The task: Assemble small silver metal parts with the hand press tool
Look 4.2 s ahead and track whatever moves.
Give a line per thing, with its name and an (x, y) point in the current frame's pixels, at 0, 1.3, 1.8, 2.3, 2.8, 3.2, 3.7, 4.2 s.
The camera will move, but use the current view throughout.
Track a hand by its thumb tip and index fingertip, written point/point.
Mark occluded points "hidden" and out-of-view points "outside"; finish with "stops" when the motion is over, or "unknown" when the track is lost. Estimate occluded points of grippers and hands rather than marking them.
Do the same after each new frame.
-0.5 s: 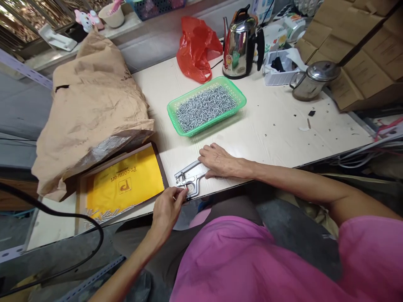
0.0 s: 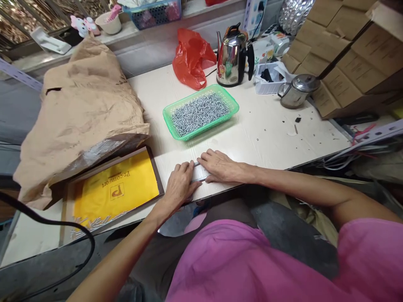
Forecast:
silver hand press pliers: (198, 173) (183, 183) (170, 198) (170, 198) (185, 182) stops
small silver metal part: hidden hidden hidden hidden (174, 195) (178, 196) (180, 197) (182, 195)
left hand: (198, 181)/(197, 165) (224, 206)/(218, 189) (84, 235)/(92, 229) (91, 221)/(95, 222) (174, 193)/(172, 203) (181, 193)/(178, 201) (184, 196)/(178, 204) (183, 194)/(181, 197)
right hand: (206, 180)/(201, 165) (178, 192)/(182, 191) (157, 157)/(155, 153) (194, 177)/(196, 176) (204, 182)/(207, 184) (207, 181)/(207, 184) (204, 189)/(193, 164) (201, 183)/(199, 170)

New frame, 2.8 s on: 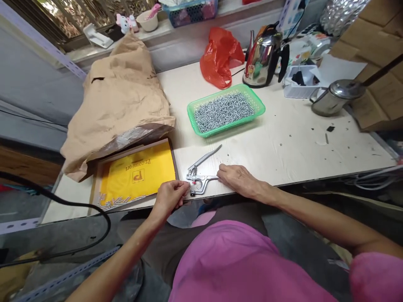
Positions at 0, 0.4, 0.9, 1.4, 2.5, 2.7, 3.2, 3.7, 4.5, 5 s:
silver hand press pliers: (203, 174) (206, 174) (206, 176) (206, 174) (209, 173) (203, 176) (195, 181) (188, 191) stops
small silver metal part: (190, 185) (194, 187) (196, 188) (198, 187) hidden hidden hidden (191, 107) hidden hidden
left hand: (191, 184)/(188, 193) (197, 185)/(193, 192) (201, 189)/(193, 195) (199, 186)/(196, 189) (217, 181)/(218, 169) (231, 197)/(230, 181) (222, 223)/(224, 212) (107, 207)/(110, 209) (112, 191)/(115, 193) (114, 194)/(118, 195)
right hand: (220, 178)/(222, 180) (223, 177)/(223, 180) (219, 185)/(211, 159) (217, 178)/(216, 166) (220, 172)/(221, 164) (219, 158)/(221, 158) (193, 195)/(197, 195) (192, 113)/(187, 106) (219, 178)/(217, 177) (217, 183)/(216, 184)

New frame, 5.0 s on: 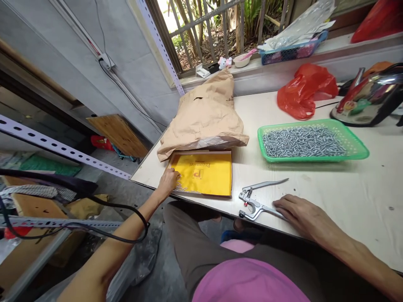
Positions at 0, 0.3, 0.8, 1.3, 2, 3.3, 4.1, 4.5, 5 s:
silver hand press pliers: (258, 201) (258, 201) (258, 201) (258, 201) (273, 195) (270, 194) (280, 192) (279, 194) (262, 193)
small silver metal part: hidden (191, 170) (204, 182) (218, 193) (253, 203) (254, 204) hidden hidden hidden
left hand: (179, 176)/(181, 178) (193, 170)/(191, 172) (207, 183)/(203, 184) (221, 195)/(216, 192) (258, 204)/(248, 209) (261, 208)/(250, 210) (278, 200)/(282, 187) (280, 197)/(277, 196) (296, 228)/(301, 213)
right hand: (280, 207)/(274, 209) (254, 190)/(248, 190) (204, 178)/(204, 182) (237, 184)/(234, 185) (289, 206)/(289, 211) (281, 208)/(281, 181) (286, 205)/(287, 192) (284, 198)/(285, 198) (285, 183)/(285, 183)

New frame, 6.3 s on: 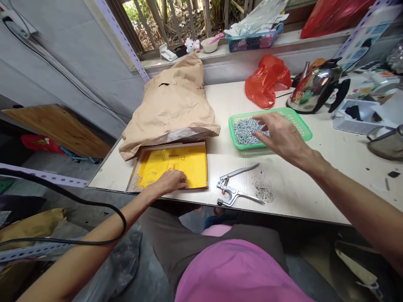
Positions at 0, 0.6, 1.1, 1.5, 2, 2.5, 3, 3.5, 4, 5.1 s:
silver hand press pliers: (234, 187) (234, 187) (234, 187) (235, 187) (237, 182) (243, 182) (244, 181) (244, 181) (242, 182) (253, 176)
small silver metal part: hidden hidden hidden hidden (216, 184) (232, 192) (232, 192) (231, 193) (232, 194) hidden
left hand: (187, 186)/(184, 188) (187, 184)/(183, 187) (186, 184)/(185, 189) (180, 180)/(185, 181) (219, 184)/(213, 184) (238, 191)/(230, 196) (239, 192)/(229, 199) (239, 194)/(230, 198) (239, 193)/(231, 198) (251, 185)/(252, 167)
right hand: (253, 133)/(252, 120) (257, 175)/(252, 172) (255, 191)/(249, 190) (254, 195)/(250, 196) (253, 190)/(253, 193) (257, 185)/(258, 189) (258, 185)/(258, 189) (258, 186)/(258, 189) (252, 191)/(245, 164) (260, 189)/(257, 171)

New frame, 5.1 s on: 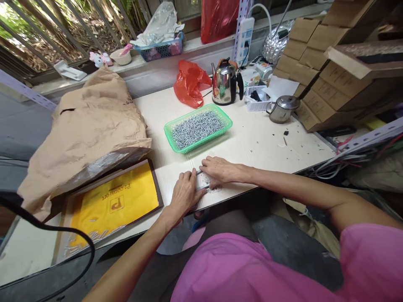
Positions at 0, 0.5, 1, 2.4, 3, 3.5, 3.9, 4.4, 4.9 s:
silver hand press pliers: (201, 179) (203, 183) (192, 191) (185, 195) (193, 192) (194, 189) stops
small silver metal part: hidden hidden hidden hidden (177, 204) (185, 204) stops
left hand: (202, 188)/(198, 171) (206, 185)/(204, 187) (217, 202)/(217, 189) (87, 226)/(92, 228) (179, 204)/(177, 207) (189, 202)/(183, 211) (192, 203)/(183, 213) stops
right hand: (210, 188)/(204, 172) (207, 184)/(211, 185) (207, 172)/(209, 171) (185, 134)/(181, 135) (205, 198)/(209, 197) (207, 190)/(208, 193) (208, 190)/(207, 192) (206, 195)/(195, 170) (205, 192)/(204, 178)

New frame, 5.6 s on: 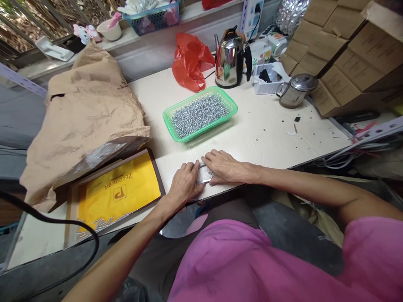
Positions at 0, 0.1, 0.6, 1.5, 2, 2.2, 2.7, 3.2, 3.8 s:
silver hand press pliers: (201, 174) (203, 174) (201, 176) (190, 184) (181, 194) (182, 194) (184, 201) (190, 185) (193, 184)
small silver metal part: hidden hidden hidden hidden hidden hidden hidden (126, 204) (182, 197)
left hand: (202, 183)/(200, 164) (204, 183)/(202, 165) (206, 179)/(201, 177) (228, 205)/(223, 186) (234, 215)/(226, 194) (191, 210)/(196, 198) (94, 231)/(103, 232) (126, 207)/(128, 206) (185, 195)/(181, 204)
right hand: (210, 183)/(205, 165) (211, 182)/(207, 166) (206, 177)/(208, 176) (198, 165)/(197, 163) (173, 206)/(176, 208) (162, 168)/(154, 167) (185, 138)/(177, 134) (202, 193)/(202, 189) (205, 188)/(208, 189)

